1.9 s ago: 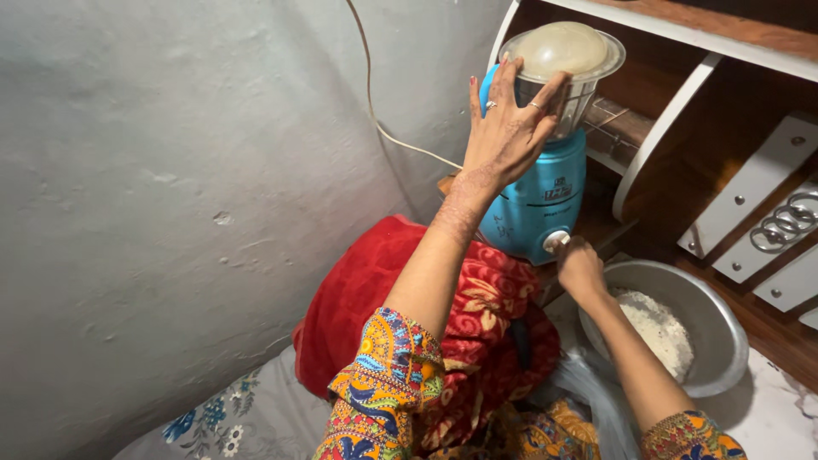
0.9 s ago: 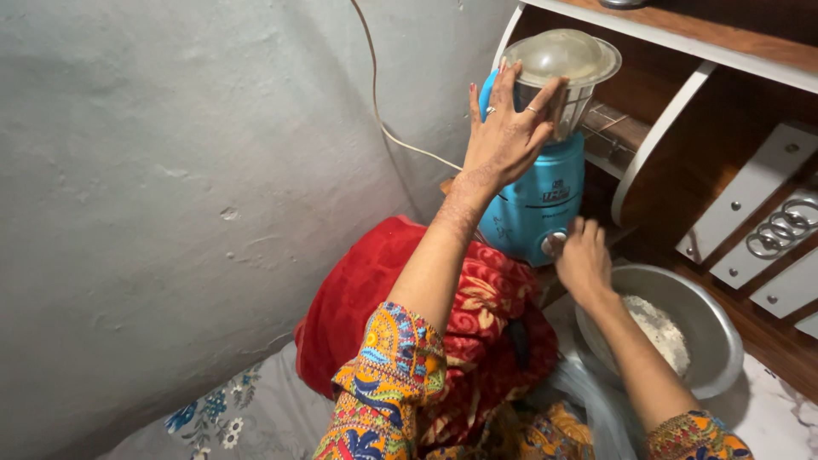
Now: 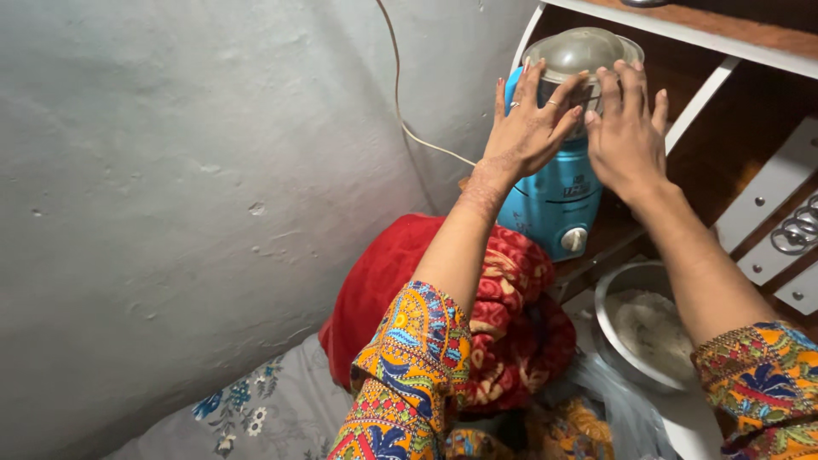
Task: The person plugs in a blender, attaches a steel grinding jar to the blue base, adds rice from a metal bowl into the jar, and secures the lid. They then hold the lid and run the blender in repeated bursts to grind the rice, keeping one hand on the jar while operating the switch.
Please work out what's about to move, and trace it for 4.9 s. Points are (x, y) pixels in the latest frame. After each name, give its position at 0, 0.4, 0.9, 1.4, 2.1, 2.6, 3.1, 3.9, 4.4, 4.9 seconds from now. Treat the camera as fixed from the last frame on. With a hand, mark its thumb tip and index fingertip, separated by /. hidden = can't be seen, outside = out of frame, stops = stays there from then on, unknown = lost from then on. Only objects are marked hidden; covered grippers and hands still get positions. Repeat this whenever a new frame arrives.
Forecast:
left hand: (577, 117)/(581, 73) (589, 122)/(589, 73) (587, 118)/(589, 69) (588, 120)/(556, 62) (589, 121)/(555, 65) (587, 121)/(555, 63) (568, 130)/(556, 67) (576, 152)/(572, 75) (568, 165)/(576, 94) (572, 197)/(577, 133)
right hand: (588, 118)/(603, 73) (584, 144)/(612, 70) (579, 137)/(617, 67) (583, 129)/(624, 67) (586, 129)/(621, 68) (599, 129)/(620, 67) (598, 130)/(621, 67) (590, 137)/(620, 69) (592, 147)/(616, 85) (589, 217)/(598, 217)

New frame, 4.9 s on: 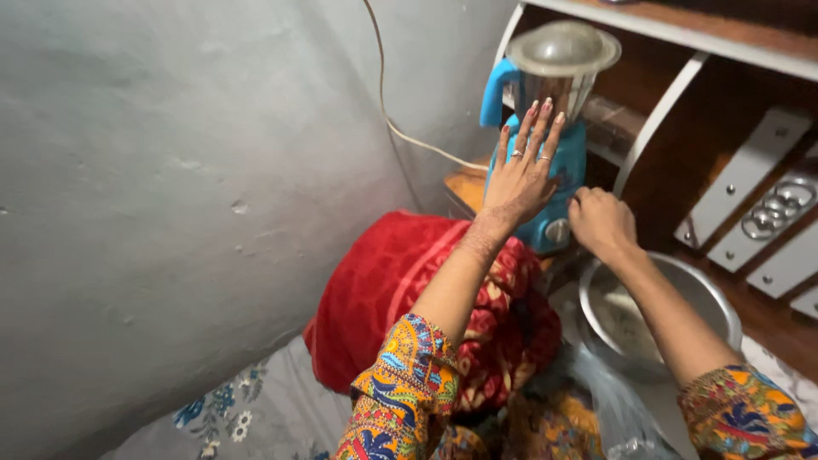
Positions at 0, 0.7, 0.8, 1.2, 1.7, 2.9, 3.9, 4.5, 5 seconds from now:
left hand: (556, 181)/(558, 116) (567, 146)/(559, 78) (565, 127)/(555, 63) (549, 125)/(552, 62) (548, 126)/(554, 57) (550, 120)/(551, 62) (567, 96)/(556, 51) (581, 96)/(557, 50) (579, 97)/(555, 54)
right hand: (572, 201)/(581, 200) (570, 241)/(571, 234) (570, 242)/(568, 233) (572, 237)/(573, 233) (566, 163)/(585, 138) (558, 131)/(575, 71) (578, 106)/(597, 47) (580, 108)/(582, 57) (577, 110)/(583, 60)

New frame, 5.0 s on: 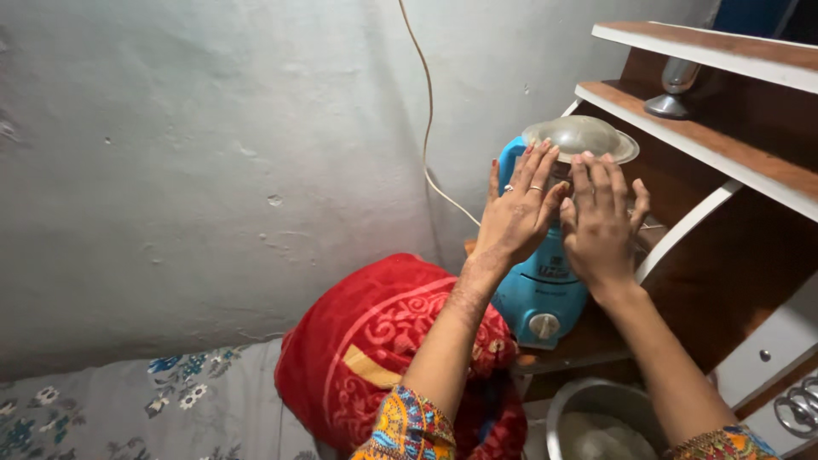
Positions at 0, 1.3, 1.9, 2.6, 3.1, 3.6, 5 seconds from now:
left hand: (562, 190)/(551, 147) (577, 199)/(550, 146) (579, 201)/(553, 146) (578, 202)/(553, 146) (578, 201)/(552, 146) (577, 200)/(553, 145) (532, 196)/(555, 156)
right hand: (564, 204)/(576, 160) (565, 200)/(575, 159) (557, 202)/(578, 161) (575, 208)/(579, 159) (603, 177)/(612, 168) (594, 191)/(591, 154) (553, 319)/(558, 324)

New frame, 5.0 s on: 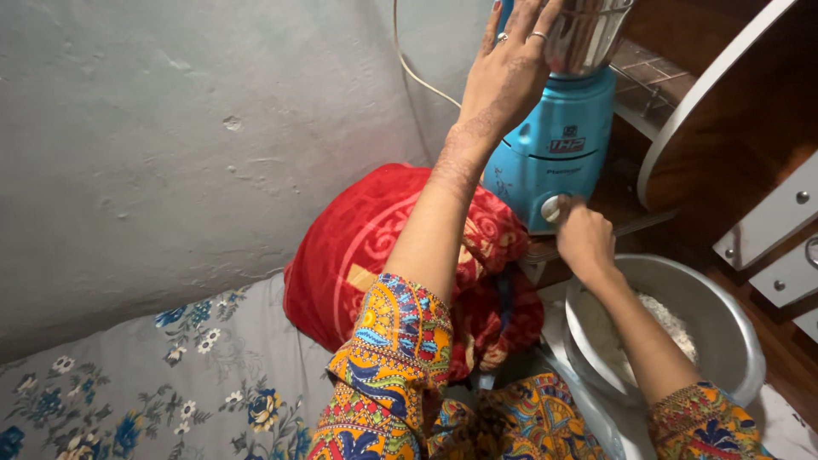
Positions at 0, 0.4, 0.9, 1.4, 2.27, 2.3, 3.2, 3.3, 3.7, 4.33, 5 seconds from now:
left hand: (531, 57)/outside (538, 59)/outside (549, 58)/outside (568, 40)/outside (567, 44)/outside (567, 44)/outside (572, 50)/outside stops
right hand: (563, 204)/(568, 209) (560, 212)/(566, 213) (583, 76)/(627, 7) (580, 58)/outside (566, 74)/outside (567, 75)/outside (570, 86)/outside (570, 87)/outside (572, 87)/outside (567, 70)/outside (549, 81)/outside

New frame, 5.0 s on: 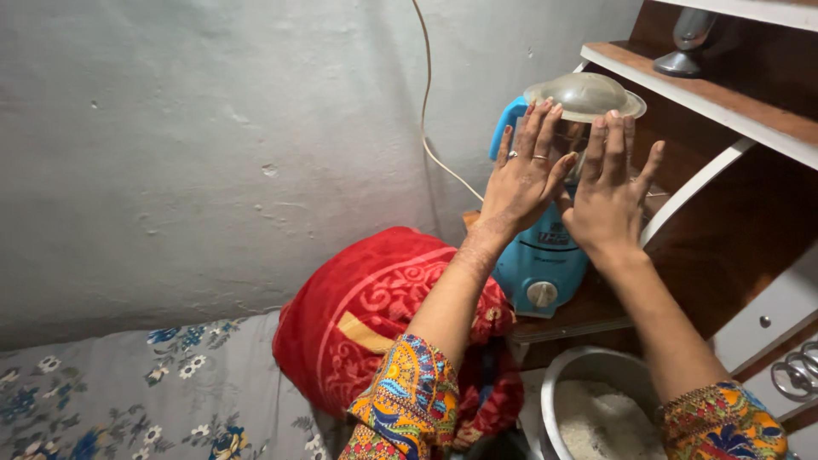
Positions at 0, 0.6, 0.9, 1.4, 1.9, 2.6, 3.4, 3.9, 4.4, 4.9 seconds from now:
left hand: (572, 160)/(554, 107) (572, 161)/(555, 110) (570, 163)/(560, 112) (582, 166)/(564, 107) stops

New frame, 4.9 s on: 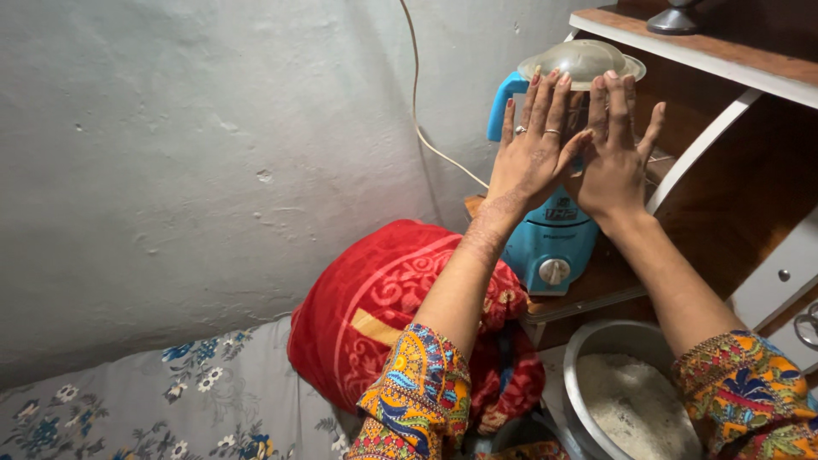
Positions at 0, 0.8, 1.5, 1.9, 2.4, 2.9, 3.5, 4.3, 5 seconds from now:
left hand: (589, 137)/(563, 78) (585, 135)/(562, 77) (561, 135)/(553, 101) (560, 136)/(555, 97) (556, 135)/(562, 75) (565, 126)/(563, 75) (571, 128)/(558, 74) (570, 125)/(559, 75) (530, 136)/(561, 75)
right hand: (556, 153)/(602, 87) (576, 162)/(603, 82) (555, 264)/(557, 274) (555, 264)/(555, 278) (555, 219)/(584, 206) (569, 131)/(600, 76) (568, 137)/(594, 79) (580, 132)/(595, 80) (596, 132)/(594, 82)

